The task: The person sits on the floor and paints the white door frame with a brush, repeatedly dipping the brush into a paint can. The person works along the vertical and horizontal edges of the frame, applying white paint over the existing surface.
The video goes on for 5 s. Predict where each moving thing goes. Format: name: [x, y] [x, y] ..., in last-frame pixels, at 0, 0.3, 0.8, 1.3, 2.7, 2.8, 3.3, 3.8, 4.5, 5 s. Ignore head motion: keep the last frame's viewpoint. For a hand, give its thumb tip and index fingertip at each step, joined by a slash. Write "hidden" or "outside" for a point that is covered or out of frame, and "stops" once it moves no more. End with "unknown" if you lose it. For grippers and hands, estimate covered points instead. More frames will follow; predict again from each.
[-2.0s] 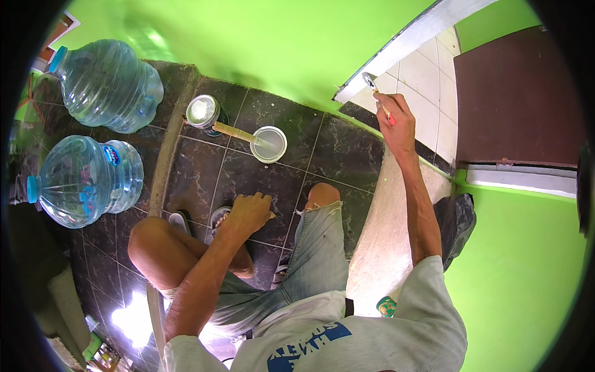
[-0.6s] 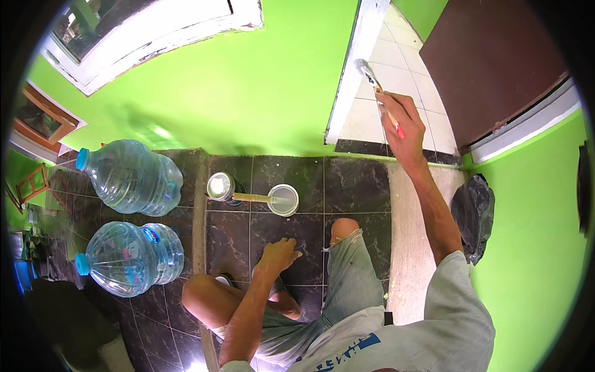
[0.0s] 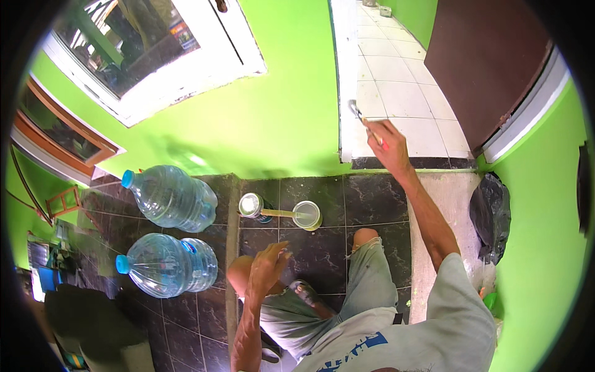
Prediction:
paintbrush with red-tipped wooden handle: [364, 122] [376, 67] [375, 85] [370, 85] [367, 123] [367, 125] [367, 111] [367, 114] [374, 120] [372, 119]
left hand: [288, 256]/[287, 243] [272, 254]/[272, 245] [269, 249]/[267, 241] stops
right hand: [372, 134]/[366, 122] [379, 80]/[376, 62] [379, 99]/[375, 83] [376, 98]/[373, 82] [372, 135]/[367, 122] [372, 137]/[367, 125] [371, 125]/[368, 112] [375, 125]/[370, 113] stops

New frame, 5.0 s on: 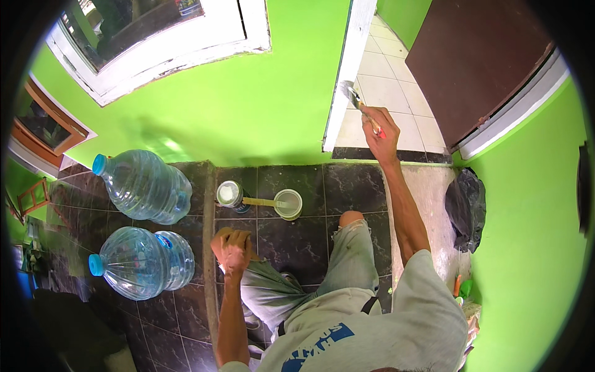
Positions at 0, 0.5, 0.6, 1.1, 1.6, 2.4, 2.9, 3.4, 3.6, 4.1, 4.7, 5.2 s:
paintbrush with red-tipped wooden handle: [363, 109] [377, 98] [377, 96] [381, 76] [381, 91] [358, 111] [356, 113] [361, 99] [353, 120] [355, 124] [346, 150] [350, 151]
right hand: [367, 116]/[364, 105] [379, 109]/[377, 97] [380, 104]/[379, 92] [387, 87]/[387, 76] [382, 100]/[381, 87] [363, 122]/[356, 110] [361, 127]/[353, 113] [360, 113]/[356, 98] [355, 133]/[350, 119] [356, 135]/[353, 123] [347, 160]/[344, 150] [351, 158]/[348, 150]

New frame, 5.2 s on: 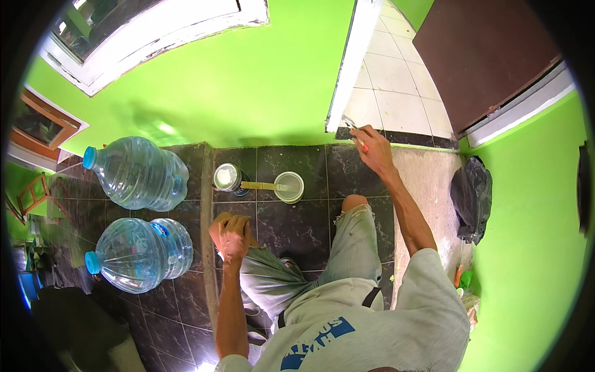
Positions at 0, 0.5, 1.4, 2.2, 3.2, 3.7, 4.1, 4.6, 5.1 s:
paintbrush with red-tipped wooden handle: [355, 133] [357, 128] [415, 32] [413, 35] [404, 44] [408, 43] [411, 19] [431, 24] [426, 24]
right hand: [357, 140]/[354, 132] [359, 135]/[357, 125] [416, 46]/[413, 30] [413, 43]/[414, 32] [406, 51]/[406, 42] [409, 52]/[408, 42] [413, 28]/[413, 18] [433, 36]/[431, 22] [432, 37]/[430, 27]

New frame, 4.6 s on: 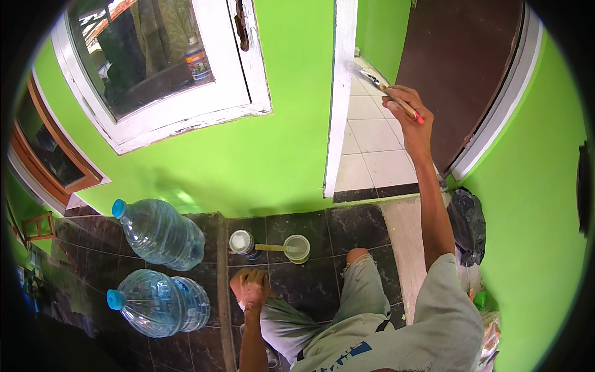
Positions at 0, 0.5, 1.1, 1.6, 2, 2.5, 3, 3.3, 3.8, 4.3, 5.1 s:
paintbrush with red-tipped wooden handle: [387, 92] [384, 93] [387, 94] [372, 77] [362, 104] [361, 132] [367, 108] [347, 188] [309, 236] [330, 242] [305, 240]
flat wooden stir stick: [275, 247] [275, 247] [275, 247] [275, 247] [275, 247] [275, 247] [275, 247] [275, 247] [275, 247] [281, 240] [285, 240]
left hand: [266, 277]/[264, 274] [266, 276]/[266, 274] [267, 276]/[266, 272] [267, 276]/[266, 272] [268, 276]/[267, 272] [268, 276]/[267, 273] [268, 277]/[266, 274] [270, 277]/[268, 272] [279, 269]/[270, 260] [286, 240]/[284, 237] [289, 239]/[286, 236]
right hand: [389, 101]/[387, 90] [390, 102]/[387, 94] [391, 102]/[388, 94] [380, 93]/[368, 81] [367, 111]/[360, 101] [369, 137]/[358, 127] [371, 124]/[363, 114] [350, 189]/[347, 185] [309, 234]/[309, 230] [331, 243]/[331, 238] [305, 240]/[305, 237]

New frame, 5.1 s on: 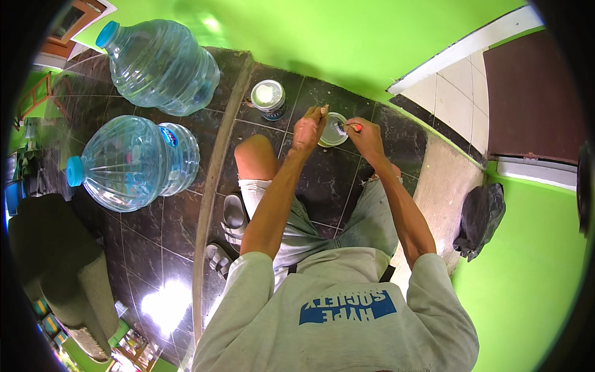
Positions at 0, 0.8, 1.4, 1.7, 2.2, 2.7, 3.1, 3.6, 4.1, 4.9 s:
paintbrush with red-tipped wooden handle: [347, 127] [339, 126] [342, 130] [340, 133] [343, 134] [357, 132] [365, 142] [502, 114] hidden hidden
flat wooden stir stick: [324, 115] [325, 115] [326, 117] [324, 117] [324, 116] [319, 112] [311, 118] stops
left hand: [327, 116]/[325, 111] [328, 117]/[325, 112] [328, 118]/[325, 114] [327, 118]/[323, 115] [327, 118]/[323, 114] [324, 113]/[319, 112] [316, 120]/[311, 120] [301, 147]/[293, 126] [269, 133]/[265, 129] [265, 130]/[261, 130]
right hand: [348, 127]/[348, 123] [339, 126]/[339, 123] [342, 130]/[340, 125] [342, 135]/[339, 131] [343, 139]/[341, 134] [362, 131]/[360, 129] [381, 142]/[371, 142] [507, 119]/[506, 111] unknown

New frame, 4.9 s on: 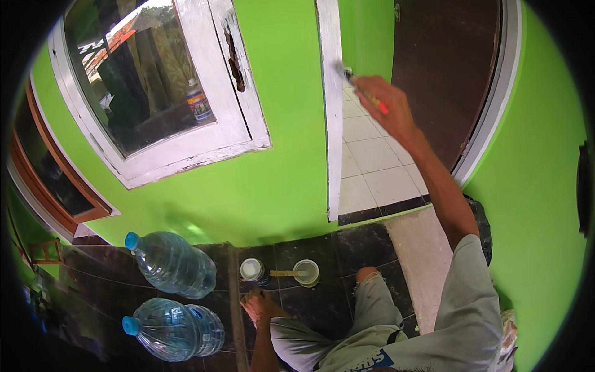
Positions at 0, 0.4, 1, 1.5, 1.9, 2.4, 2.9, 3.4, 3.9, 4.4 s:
paintbrush with red-tipped wooden handle: [360, 87] [369, 75] [379, 94] [370, 91] [365, 70] [365, 50] [362, 31] [360, 8] [360, 74] [360, 32]
right hand: [357, 93]/[353, 80] [365, 81]/[362, 70] [375, 96]/[373, 88] [368, 94]/[362, 87] [361, 72]/[357, 65] [362, 51]/[360, 46] [359, 33]/[355, 25] [359, 10]/[356, 3] [365, 77]/[351, 65] [362, 36]/[351, 24]

